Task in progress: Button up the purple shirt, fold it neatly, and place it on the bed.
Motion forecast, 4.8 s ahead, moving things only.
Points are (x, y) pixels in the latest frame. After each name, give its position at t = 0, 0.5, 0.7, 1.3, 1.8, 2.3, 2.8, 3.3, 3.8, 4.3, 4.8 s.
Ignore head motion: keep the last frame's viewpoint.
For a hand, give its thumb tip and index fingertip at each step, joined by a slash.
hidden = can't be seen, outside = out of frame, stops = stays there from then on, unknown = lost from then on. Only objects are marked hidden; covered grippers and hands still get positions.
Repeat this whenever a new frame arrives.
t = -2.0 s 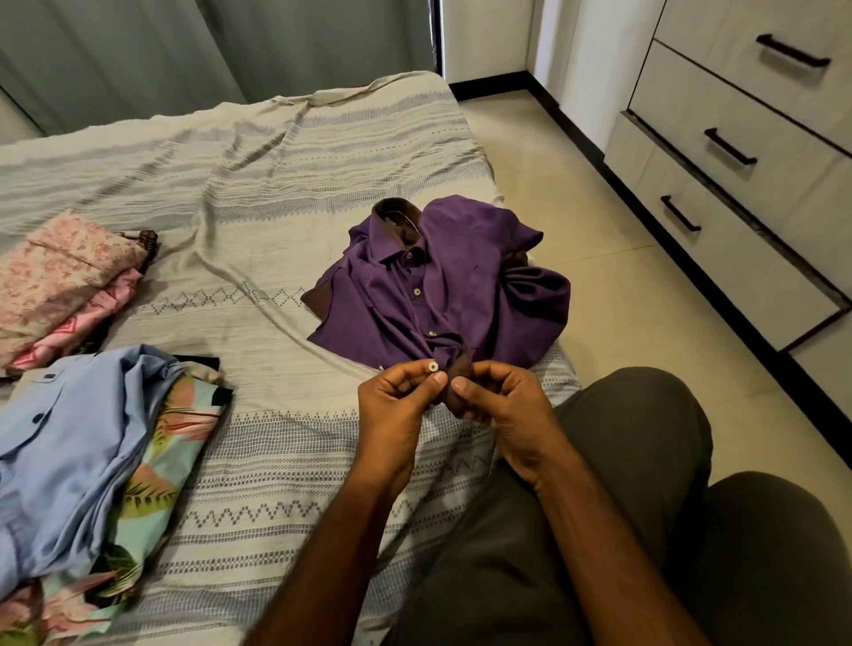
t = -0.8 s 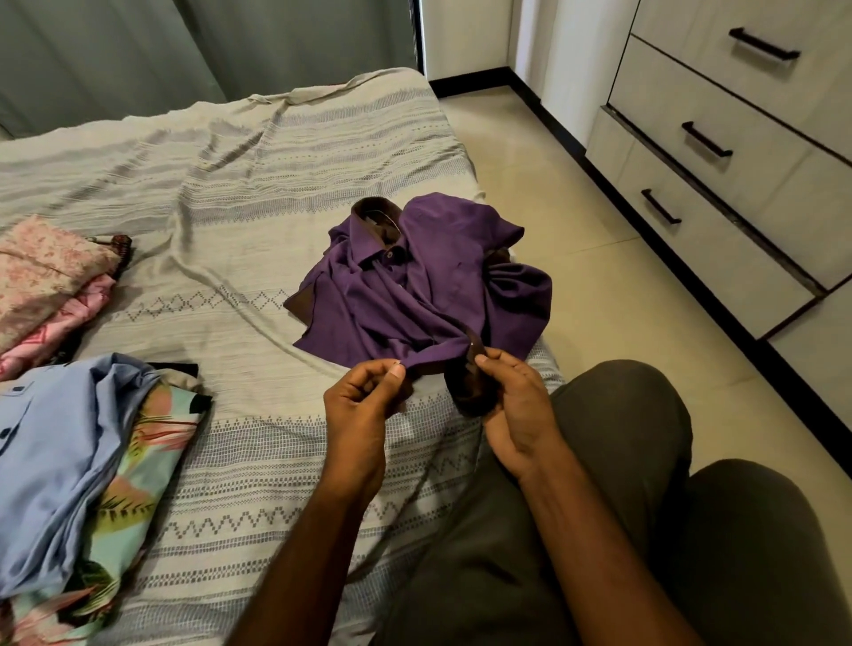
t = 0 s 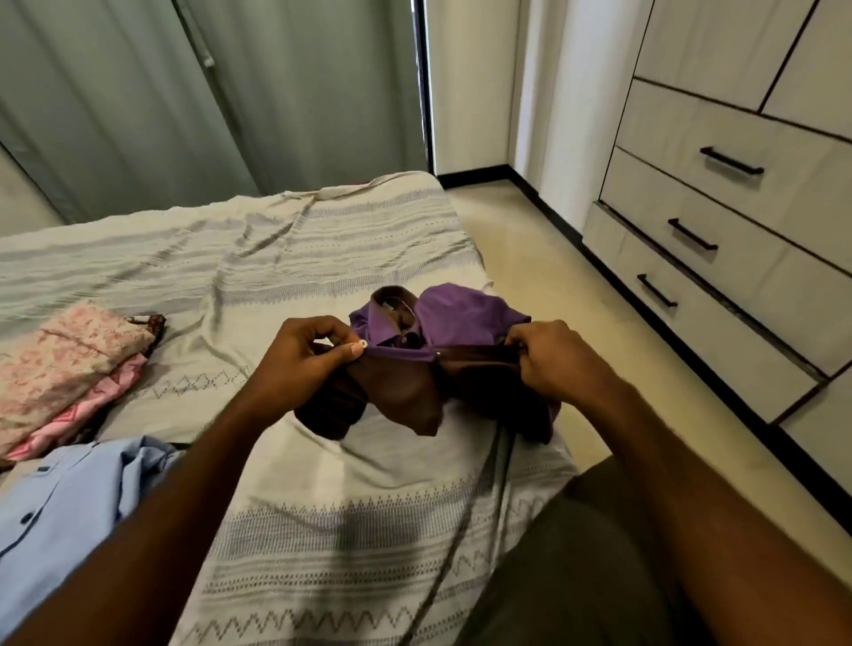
purple button-up shirt: (437, 349) (411, 273) (438, 311) (434, 371) (441, 379) (437, 378) (428, 379) (430, 381) (430, 382) (430, 393) (432, 394)
left hand: (358, 347)/(355, 353) (303, 190)/(304, 193) (388, 381)/(388, 389) (429, 457)/(431, 463) (431, 467)/(431, 473) (406, 477)/(407, 482) (359, 480)/(361, 483) (375, 484)/(378, 491) (372, 491)/(373, 499) (416, 498)/(417, 507) (441, 495)/(446, 500)
right hand: (522, 355)/(505, 344) (538, 190)/(523, 184) (507, 356)/(490, 357) (463, 485)/(458, 453) (454, 490)/(466, 452) (481, 490)/(477, 474) (508, 487)/(506, 472) (411, 493)/(437, 443) (457, 462)/(450, 460) (458, 495)/(470, 510) (455, 502)/(444, 495)

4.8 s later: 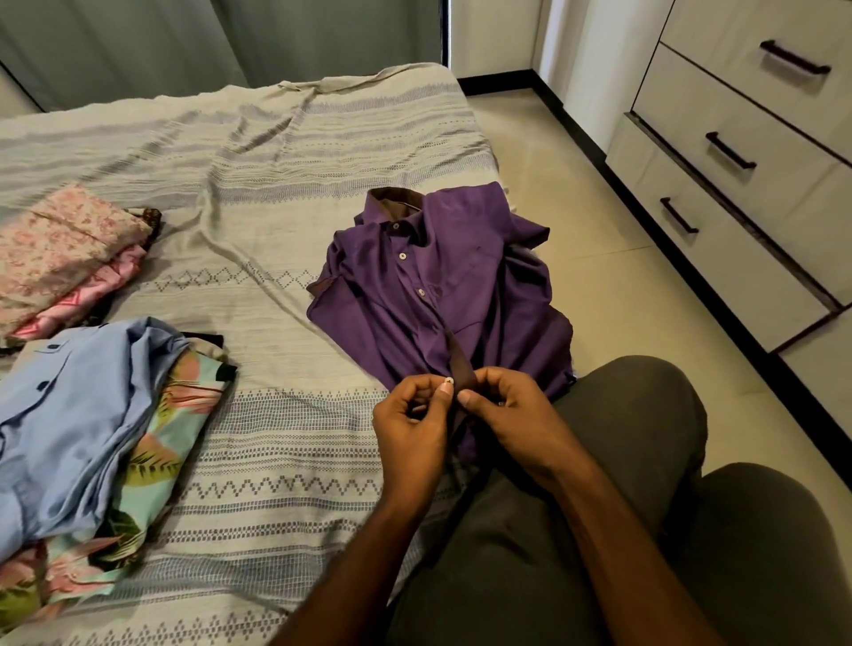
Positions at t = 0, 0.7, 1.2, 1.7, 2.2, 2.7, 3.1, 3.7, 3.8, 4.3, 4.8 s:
purple button-up shirt: (442, 288) (447, 287) (449, 287) (449, 287) (453, 286) (455, 284) (455, 288) (449, 285) (449, 285) (458, 257) (448, 237)
left hand: (446, 385)/(452, 388) (451, 388)/(456, 386) (452, 386)/(461, 383) (455, 377)/(466, 393) (459, 374)/(460, 399) (442, 339)/(460, 343) (441, 384)/(443, 368) (468, 393)/(465, 390) (443, 371)/(438, 375) (387, 304)/(387, 295) (363, 165)/(357, 167)
right hand: (459, 392)/(449, 386) (465, 386)/(458, 382) (473, 384)/(460, 377) (464, 382)/(466, 383) (469, 376)/(467, 368) (437, 406)/(487, 340) (493, 368)/(482, 358) (512, 365)/(521, 343) (535, 347)/(530, 336) (520, 280)/(512, 276) (502, 183)/(495, 195)

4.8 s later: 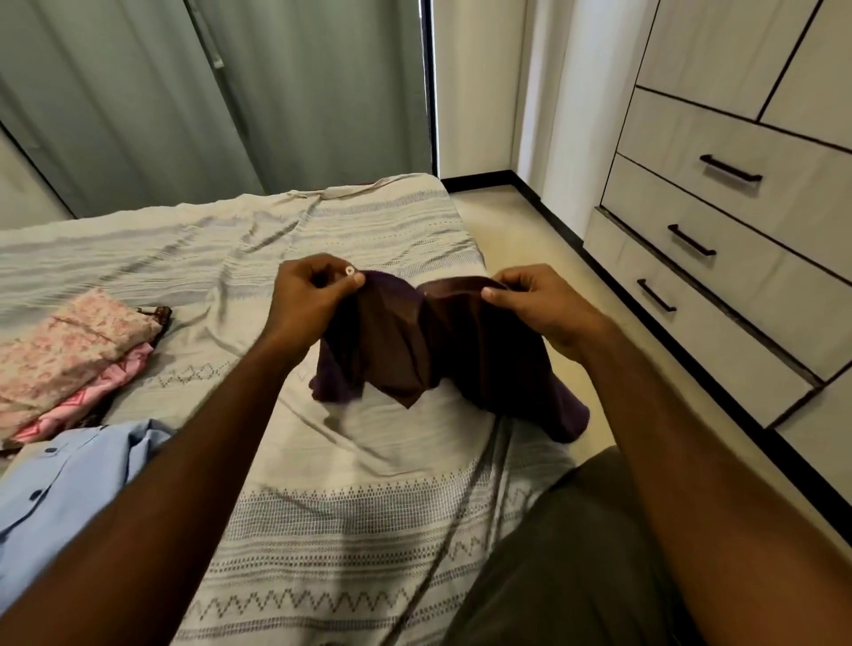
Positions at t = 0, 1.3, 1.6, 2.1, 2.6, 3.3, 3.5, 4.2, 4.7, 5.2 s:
purple button-up shirt: (437, 340) (447, 379) (446, 377) (447, 376) (448, 377) (449, 377) (450, 379) (443, 391) (437, 403) (425, 388)
left hand: (360, 280)/(354, 282) (452, 467)/(448, 454) (445, 465)/(441, 451) (458, 473)/(460, 455) (452, 459)/(457, 461) (451, 454)/(461, 456) (453, 455)/(463, 460) (433, 495)/(436, 488) (398, 364)/(389, 353) (385, 325)/(378, 321)
right hand: (483, 293)/(478, 302) (460, 464)/(456, 457) (452, 474)/(441, 465) (469, 454)/(458, 451) (468, 455)/(458, 452) (465, 456)/(467, 452) (461, 461)/(465, 457) (484, 452)/(485, 451) (423, 329)/(413, 318) (414, 325)/(401, 309)

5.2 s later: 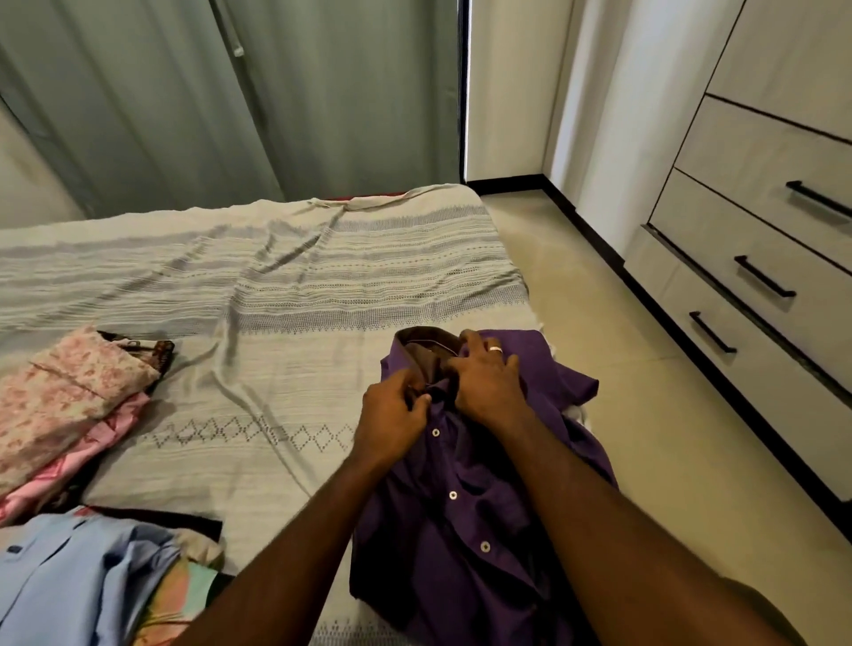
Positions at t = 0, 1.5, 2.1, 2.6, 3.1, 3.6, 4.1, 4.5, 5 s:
purple button-up shirt: (473, 480) (631, 288) (694, 189) (203, 173) (383, 91) (409, 76) (508, 222) (574, 179) hidden
left hand: (427, 397)/(419, 393) outside/(530, 12) outside unknown

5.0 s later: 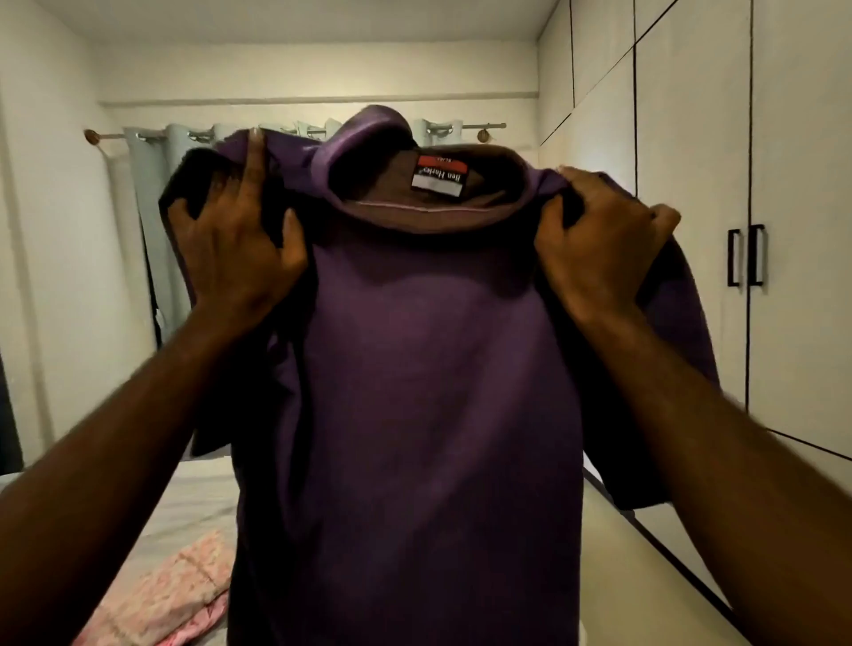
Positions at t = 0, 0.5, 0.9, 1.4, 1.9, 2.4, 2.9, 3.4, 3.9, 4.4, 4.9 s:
purple button-up shirt: (426, 400) (442, 608) outside outside outside outside outside outside outside outside outside
left hand: (285, 209)/(239, 126) (348, 493)/(336, 440) (347, 542)/(351, 524) (378, 543)/(366, 531) (378, 557)/(369, 540) (381, 555)/(374, 535) (366, 623)/(358, 623) outside outside outside outside
right hand: (566, 182)/(569, 157) (516, 435)/(515, 425) (513, 517)/(513, 511) (491, 541)/(500, 534) (503, 541)/(514, 548) (498, 522)/(509, 526) (517, 631)/(540, 616) outside outside outside outside

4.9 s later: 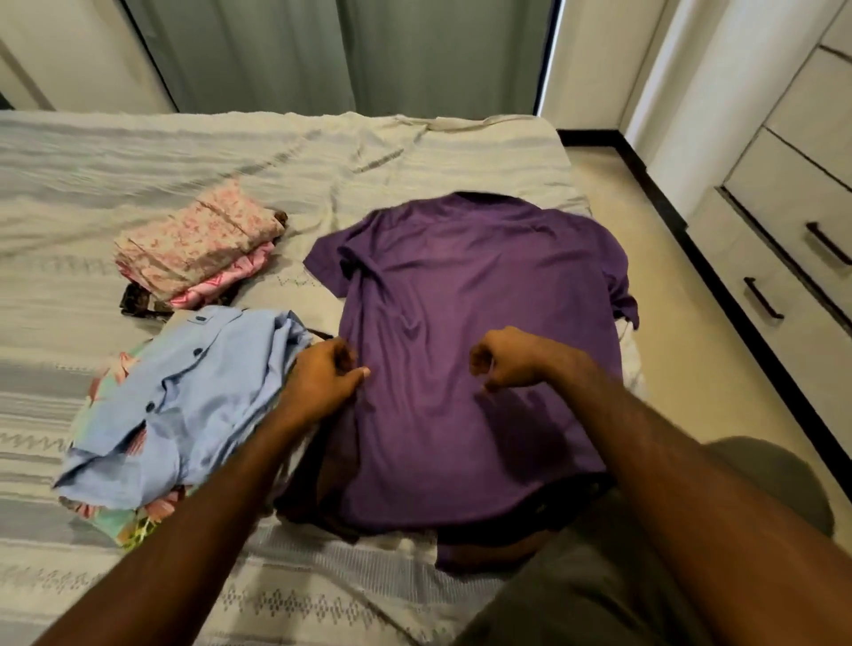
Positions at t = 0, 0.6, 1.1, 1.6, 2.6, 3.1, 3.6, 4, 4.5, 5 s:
purple button-up shirt: (477, 346) (493, 322) (486, 306) (487, 297) (522, 331) (512, 346) (513, 348) (507, 344) (511, 340) (483, 334)
left hand: (364, 374)/(351, 369) (335, 263)/(321, 272) (296, 206)/(308, 212) (377, 293)/(352, 294) (421, 384)/(407, 367) (466, 487)/(465, 450) (616, 360)/(582, 369) (636, 393)/(600, 377) (574, 369)/(575, 369) (537, 371)/(508, 357)
right hand: (490, 390)/(481, 377) (365, 319)/(367, 314) (320, 268)/(344, 211) (366, 202)/(364, 217) (428, 326)/(425, 307) (471, 363)/(466, 331) (665, 314)/(655, 309) (635, 290)/(628, 336) (657, 265)/(647, 262) (575, 186)/(582, 169)

